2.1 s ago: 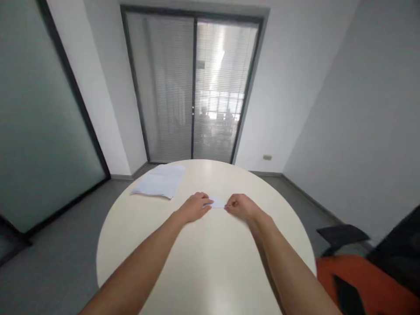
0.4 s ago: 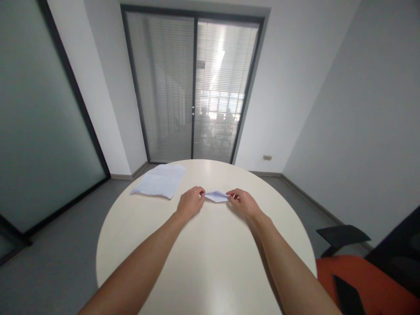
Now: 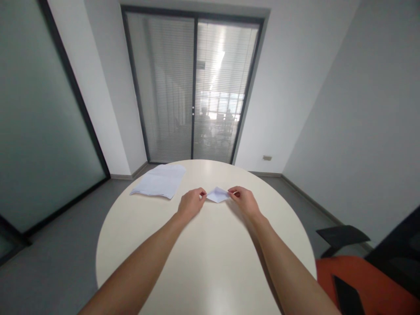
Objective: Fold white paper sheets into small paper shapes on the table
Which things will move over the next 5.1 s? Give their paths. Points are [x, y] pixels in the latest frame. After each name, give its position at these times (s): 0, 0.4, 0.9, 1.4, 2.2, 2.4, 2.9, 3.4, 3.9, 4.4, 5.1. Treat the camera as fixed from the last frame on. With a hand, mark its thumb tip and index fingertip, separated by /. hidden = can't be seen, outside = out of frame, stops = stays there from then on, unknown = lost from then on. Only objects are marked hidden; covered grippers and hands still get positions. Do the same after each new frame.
folded white paper boat: [218, 195] [219, 193] [217, 196] [215, 199] [216, 204] stops
left hand: [205, 196]/[206, 196] [210, 198]/[213, 196] [213, 203]/[218, 202] [210, 200]/[215, 197] [210, 202]/[212, 202] [211, 205]/[212, 196] [212, 209]/[214, 199] [213, 213]/[215, 200] [212, 210]/[215, 205] [207, 204]/[210, 204] [209, 210]/[212, 199]
right hand: [229, 193]/[228, 193] [227, 192]/[224, 188] [223, 198]/[217, 192] [221, 205]/[214, 198] [217, 212]/[214, 196] [216, 213]/[212, 199] [214, 212]/[214, 197] [214, 214]/[215, 198] [215, 213]/[214, 208] [217, 212]/[214, 210] [217, 213]/[214, 196]

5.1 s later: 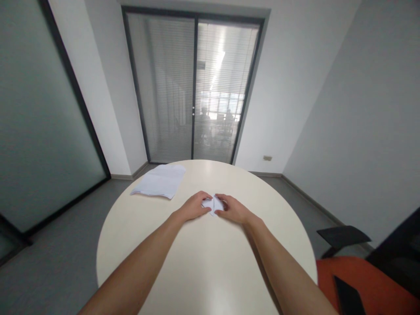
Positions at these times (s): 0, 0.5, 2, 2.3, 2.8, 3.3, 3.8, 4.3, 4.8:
folded white paper boat: [213, 205] [214, 198] [213, 196] [212, 193] [211, 188] [214, 190] [216, 194] [217, 197] [216, 198]
left hand: [209, 209]/[212, 199] [209, 201]/[211, 190] [204, 186]/[205, 186] [199, 183]/[199, 183] [192, 178]/[193, 180] [199, 182]/[200, 182] [203, 186]/[204, 184] [212, 200]/[218, 190] [212, 198]/[213, 198]
right hand: [217, 212]/[214, 196] [217, 205]/[215, 188] [225, 192]/[226, 190] [229, 191]/[224, 188] [232, 192]/[226, 187] [219, 203]/[221, 185] [219, 201]/[219, 185] [218, 200]/[217, 192] [217, 201]/[216, 194]

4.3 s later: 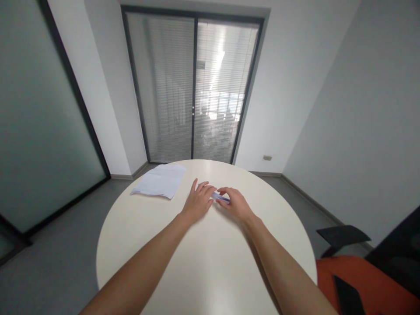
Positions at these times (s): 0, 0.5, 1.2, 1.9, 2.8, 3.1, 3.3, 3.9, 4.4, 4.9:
left hand: [212, 200]/[219, 190] [213, 198]/[214, 198] [211, 199]/[211, 201] [210, 206]/[211, 207] [214, 209]/[215, 201] [213, 207]/[214, 197] [212, 204]/[213, 195] [206, 198]/[209, 194] [212, 200]/[213, 194] [215, 201]/[217, 193]
right hand: [218, 200]/[217, 192] [218, 201]/[216, 195] [219, 201]/[217, 200] [220, 209]/[216, 207] [220, 207]/[213, 203] [221, 206]/[215, 201] [223, 205]/[217, 197] [225, 202]/[225, 190] [227, 196]/[232, 185] [222, 195]/[222, 183]

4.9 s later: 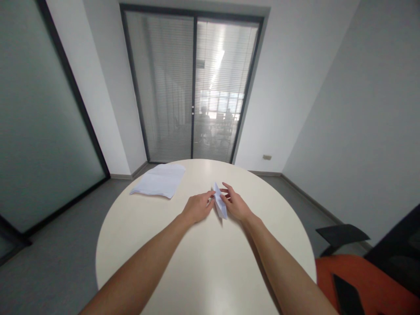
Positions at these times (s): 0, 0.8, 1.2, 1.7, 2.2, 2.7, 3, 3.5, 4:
folded white paper boat: [220, 201] [212, 195] [212, 194] [213, 190] [232, 183] [239, 180] [241, 177] [243, 177] [246, 178]
left hand: [214, 201]/[217, 193] [206, 200]/[208, 198] [206, 201]/[207, 194] [205, 202]/[206, 196] [181, 194]/[179, 187] [171, 192]/[173, 192] [173, 189]/[171, 191] [170, 188]/[168, 189] [183, 180]/[182, 182]
right hand: [221, 195]/[222, 183] [215, 206]/[216, 186] [219, 206]/[219, 189] [228, 199]/[224, 197] [243, 190]/[242, 183] [247, 191]/[245, 185] [252, 189]/[249, 183] [249, 188]/[248, 181] [236, 193]/[236, 182]

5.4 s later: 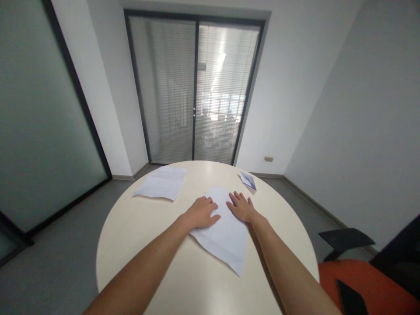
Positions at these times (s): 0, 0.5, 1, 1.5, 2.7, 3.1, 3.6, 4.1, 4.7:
creased white paper sheet: [221, 226] [220, 237] [217, 229] [214, 212] [214, 212] [214, 210] [220, 196] [219, 187] [212, 208]
left hand: [220, 216]/[218, 210] [210, 209]/[210, 198] [215, 210]/[216, 200] [210, 206]/[207, 196] [204, 203]/[201, 195] [203, 203]/[201, 195] [196, 196]/[197, 189] [192, 176]/[194, 175] [196, 199]/[197, 194]
right hand: [228, 202]/[230, 194] [218, 209]/[218, 197] [231, 201]/[231, 195] [215, 209]/[214, 197] [233, 200]/[235, 189] [233, 198]/[234, 195] [239, 189]/[241, 189] [242, 183]/[241, 184] [231, 200]/[230, 195]

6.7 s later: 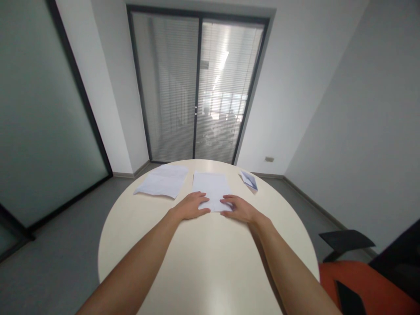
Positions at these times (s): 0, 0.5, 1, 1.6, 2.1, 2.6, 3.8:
creased white paper sheet: [212, 191] [213, 190] [214, 191] [216, 191] [218, 189] [217, 189] [220, 204]
left hand: [210, 212]/[209, 200] [203, 201]/[202, 203] [201, 191]/[199, 195] [199, 194]/[195, 195] [201, 193]/[199, 190] [198, 194]/[197, 191] [206, 210]/[210, 201]
right hand: [221, 214]/[220, 201] [226, 204]/[225, 201] [233, 196]/[236, 197] [233, 196]/[235, 195] [235, 192]/[237, 196] [235, 196]/[236, 190] [233, 200]/[233, 187]

